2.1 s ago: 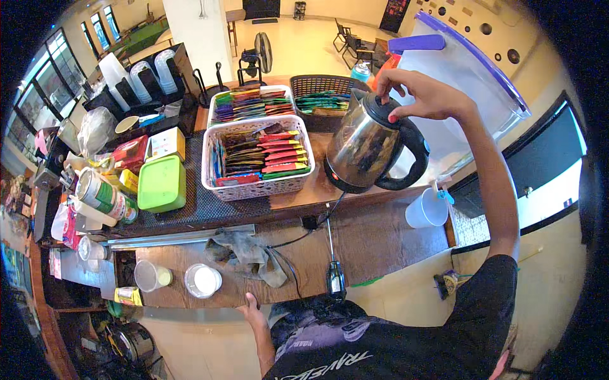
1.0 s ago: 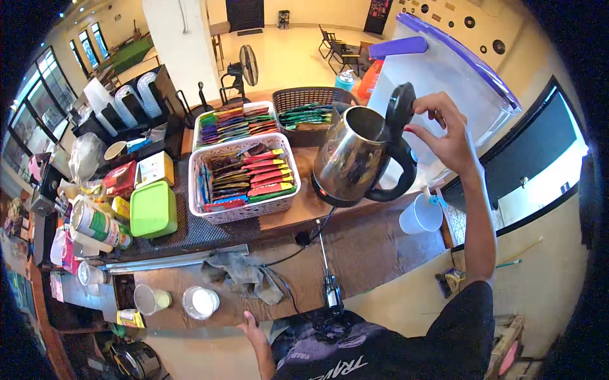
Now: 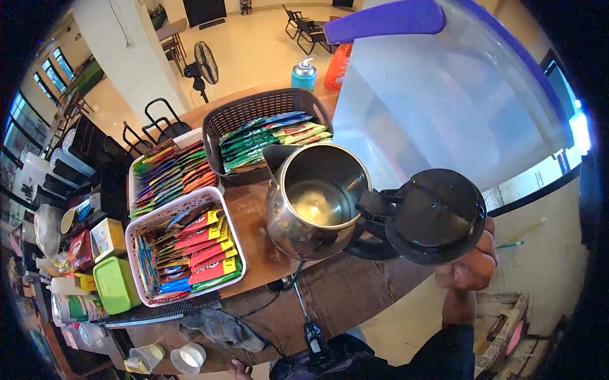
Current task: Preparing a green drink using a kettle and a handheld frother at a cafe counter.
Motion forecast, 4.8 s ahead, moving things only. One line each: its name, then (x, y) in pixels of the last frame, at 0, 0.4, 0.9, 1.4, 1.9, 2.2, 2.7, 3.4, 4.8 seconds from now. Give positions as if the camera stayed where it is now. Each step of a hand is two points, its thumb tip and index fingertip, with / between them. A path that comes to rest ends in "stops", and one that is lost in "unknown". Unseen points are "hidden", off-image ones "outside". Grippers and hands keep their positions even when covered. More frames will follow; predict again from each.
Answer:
steel electric kettle with black lid: (321, 201) (322, 201) (321, 217) stops
left hand: (230, 354)/(233, 353) outside (440, 156)/(396, 80) (398, 145)/(371, 107) unknown
right hand: (433, 251)/(452, 250) (433, 265)/(448, 257) (422, 256)/(428, 250) (436, 254)/(439, 249) (439, 259)/(443, 255) (439, 259)/(441, 254) (413, 258)/(428, 239) (414, 271)/(437, 252) (334, 302)/(330, 293)

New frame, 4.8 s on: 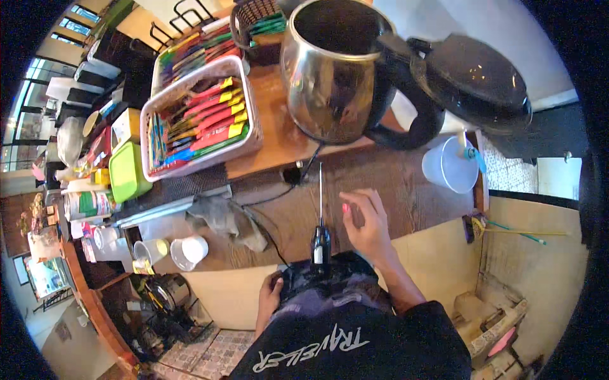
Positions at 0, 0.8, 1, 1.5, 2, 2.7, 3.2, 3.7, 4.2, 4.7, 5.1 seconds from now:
left hand: (281, 278)/(280, 273) (316, 162)/(296, 128) (318, 155)/(297, 120) (308, 177)/(294, 152) (302, 241)/(298, 227) (303, 199)/(302, 175) (289, 233)/(288, 221) (285, 237)/(285, 226) (291, 238)/(292, 225) (302, 187)/(307, 156) (304, 190)/(309, 157)
right hand: (348, 208)/(346, 195) (406, 153)/(440, 128) (413, 142)/(451, 114) (416, 128)/(444, 96) (412, 136)/(438, 101) (419, 132)/(438, 89) (414, 128)/(440, 93) (416, 127)/(437, 92) (418, 129)/(445, 91) (419, 130)/(445, 89) (432, 118)/(438, 85)

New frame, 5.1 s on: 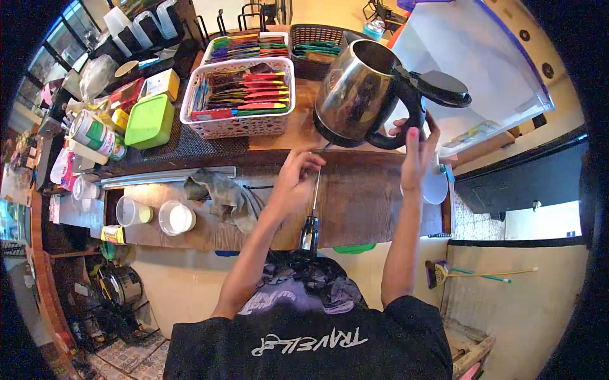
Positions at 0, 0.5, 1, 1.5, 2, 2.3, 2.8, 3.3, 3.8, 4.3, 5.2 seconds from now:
steel electric kettle with black lid: (358, 95) (359, 95) (359, 94) (359, 94) (360, 92) (363, 89) (367, 124) (368, 161) (395, 184) (390, 206) (378, 199)
left hand: (306, 180)/(318, 152) (293, 211)/(301, 194) (294, 209)/(302, 193) (291, 208)/(299, 190) (288, 207)/(296, 190) (288, 208)/(296, 191) (271, 227)/(275, 217) (270, 233)/(275, 221) (272, 243)/(278, 233) (239, 253)/(226, 246) (137, 216)/(112, 223)
right hand: (416, 127)/(422, 110) (433, 120)/(401, 129) (435, 120)/(400, 129) (437, 124)/(403, 129) (443, 120)/(409, 122) (450, 123)/(414, 129) (453, 180)/(416, 180) (434, 220)/(403, 216) (454, 244)/(426, 236) (447, 252)/(420, 245) (426, 242)/(403, 238)

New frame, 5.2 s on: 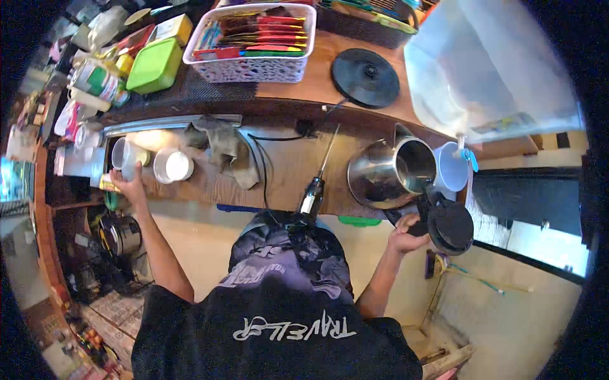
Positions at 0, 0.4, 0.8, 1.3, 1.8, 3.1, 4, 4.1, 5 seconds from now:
steel electric kettle with black lid: (393, 173) (391, 173) (388, 169) (392, 170) (394, 168) (393, 171) (403, 195) (403, 194) (409, 217)
clear plastic cup with pale green powder: (129, 155) (131, 155) (124, 156) (98, 177) (302, 260) (334, 190) (342, 188) stops
black handheld frother: (311, 198) (311, 198) (311, 198) (311, 198) (311, 198) (296, 190) (303, 190) stops
left hand: (138, 162)/(113, 169) (141, 156)/(116, 160) (132, 154)/(116, 153) (112, 178)/(88, 175) (304, 280)/(296, 222) (340, 208)/(321, 180) (340, 238)/(314, 200) (351, 260)/(347, 235) (352, 289)/(351, 284)
right hand: (436, 230)/(413, 220) (424, 227)/(408, 221) (423, 228)/(404, 219) (434, 228)/(411, 217) (441, 215)/(417, 214) (438, 217)/(415, 217) (449, 245)/(425, 241) (448, 245)/(425, 242) (460, 266)/(439, 263)

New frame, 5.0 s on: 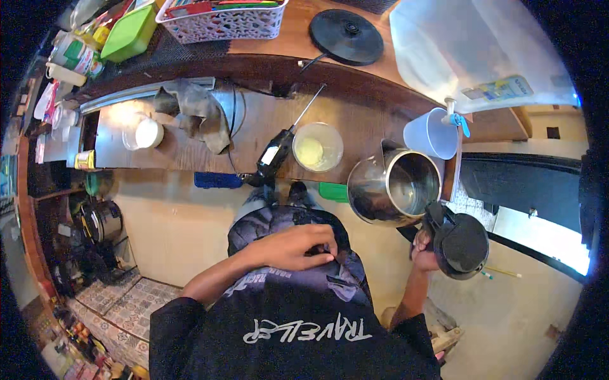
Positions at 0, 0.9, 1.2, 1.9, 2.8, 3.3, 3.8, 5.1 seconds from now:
left hand: (333, 263)/(331, 256) (355, 321)/(394, 289) (376, 313)/(407, 268) (406, 288)/(400, 294) (407, 292)/(402, 313) (405, 286)/(401, 311) (405, 277)/(402, 308) (406, 269)/(404, 304)

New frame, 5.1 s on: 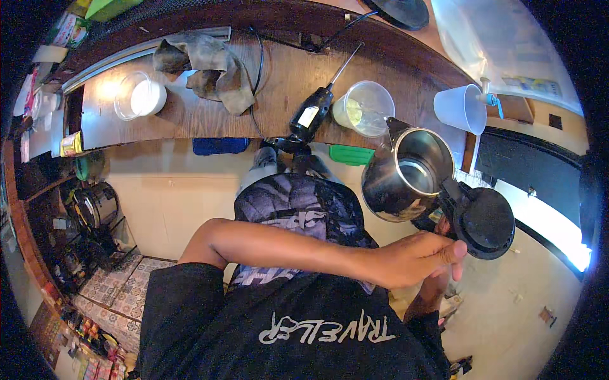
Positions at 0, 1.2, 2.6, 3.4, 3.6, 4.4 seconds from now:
steel electric kettle with black lid: hidden hidden (449, 207) (450, 221) (463, 202) (478, 9)
left hand: (463, 247)/(449, 279) (464, 243)/(452, 277) (347, 286)/(346, 283) (277, 269)/(288, 262) (276, 248)/(287, 243) (230, 179)/(240, 176)

